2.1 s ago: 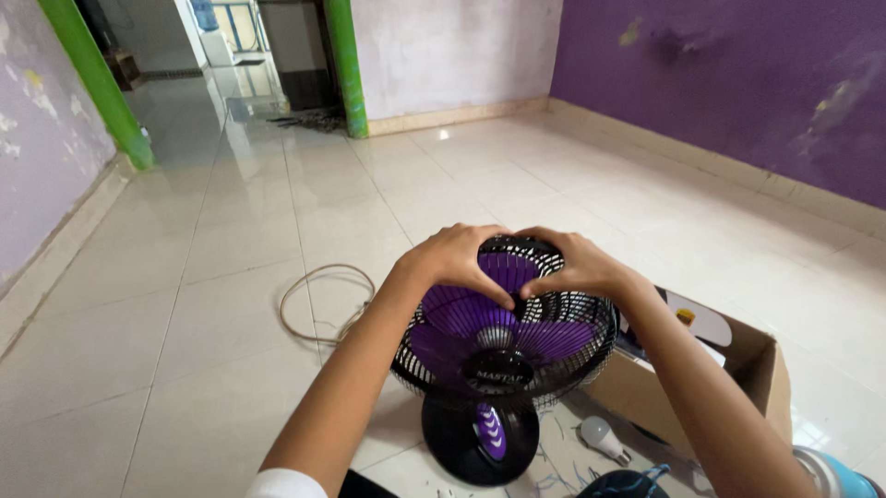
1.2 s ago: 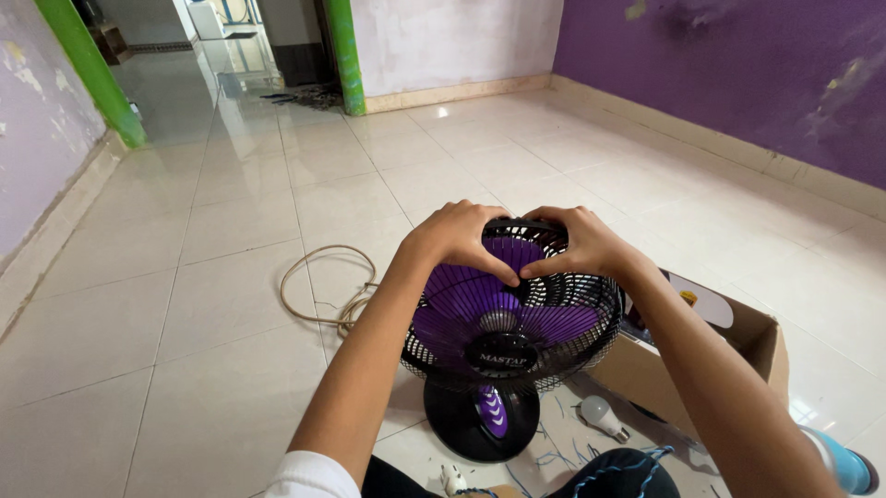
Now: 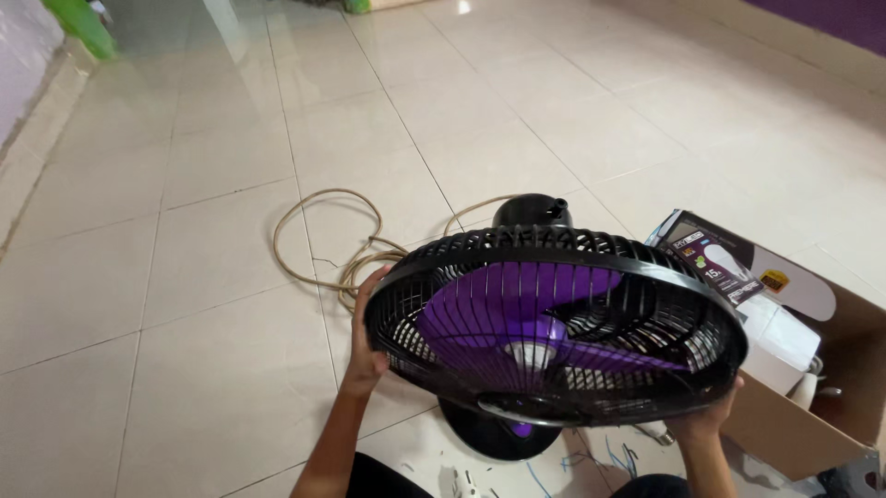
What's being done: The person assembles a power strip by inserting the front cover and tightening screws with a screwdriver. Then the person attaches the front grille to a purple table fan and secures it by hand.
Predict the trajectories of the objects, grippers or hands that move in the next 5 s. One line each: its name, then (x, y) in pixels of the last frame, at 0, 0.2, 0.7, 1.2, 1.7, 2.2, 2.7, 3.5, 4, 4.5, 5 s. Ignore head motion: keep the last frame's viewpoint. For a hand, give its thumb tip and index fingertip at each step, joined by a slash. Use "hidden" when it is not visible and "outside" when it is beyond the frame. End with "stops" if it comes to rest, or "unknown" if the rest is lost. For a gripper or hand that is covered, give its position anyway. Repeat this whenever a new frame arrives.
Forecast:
black and purple table fan: (533, 354) (534, 367) (528, 366) (528, 379) (529, 419) stops
left hand: (383, 368)/(387, 270) (386, 369)/(371, 296) (377, 373)/(365, 310) (381, 382)/(348, 318) outside/(313, 484) outside unknown
right hand: (738, 378)/(692, 348) (717, 388)/(680, 365) (715, 386)/(686, 362) (729, 374)/(691, 362) outside/(741, 443) outside unknown

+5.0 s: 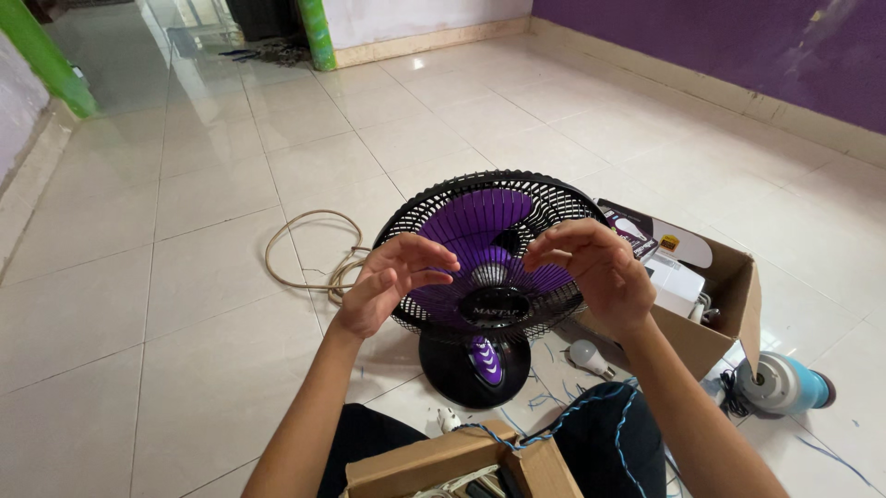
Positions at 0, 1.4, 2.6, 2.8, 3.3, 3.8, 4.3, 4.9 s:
black and purple table fan: (490, 286) (490, 286) (490, 286) (490, 286) (490, 281) (490, 245) (491, 256) (480, 259)
left hand: (393, 272)/(437, 253) (489, 310)/(491, 242) (476, 305)/(457, 218) (476, 309)/(447, 203) (467, 270)/(442, 176) (468, 223)/(450, 131) (469, 239)/(453, 150) (511, 251)/(494, 180)
right hand: (618, 258)/(551, 241) (528, 277)/(554, 208) (515, 282)/(566, 196) (511, 279)/(565, 189) (514, 250)/(565, 168) (510, 202)/(553, 132) (512, 225)/(558, 150) (529, 273)/(521, 225)

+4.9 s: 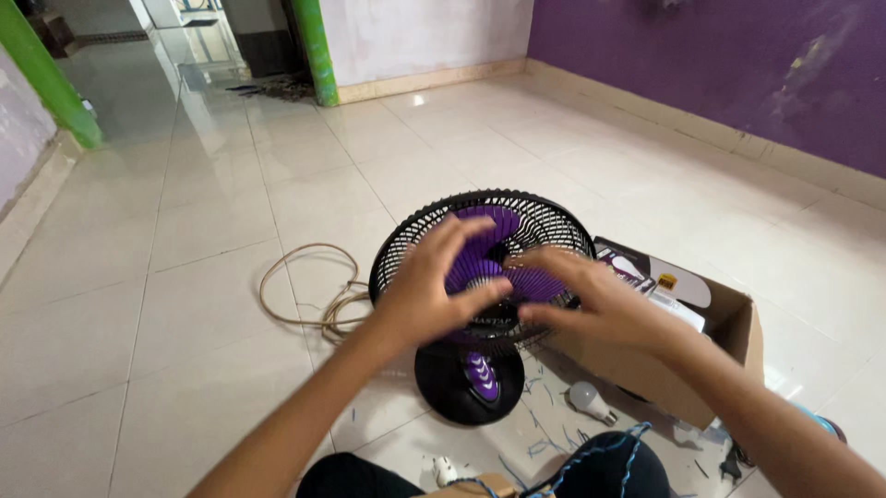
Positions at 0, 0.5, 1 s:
left hand: (507, 295)/(489, 227) outside/(604, 450) (491, 334)/(510, 357)
right hand: (525, 316)/(516, 268) (513, 445)/(486, 427) (509, 393)/(461, 386)

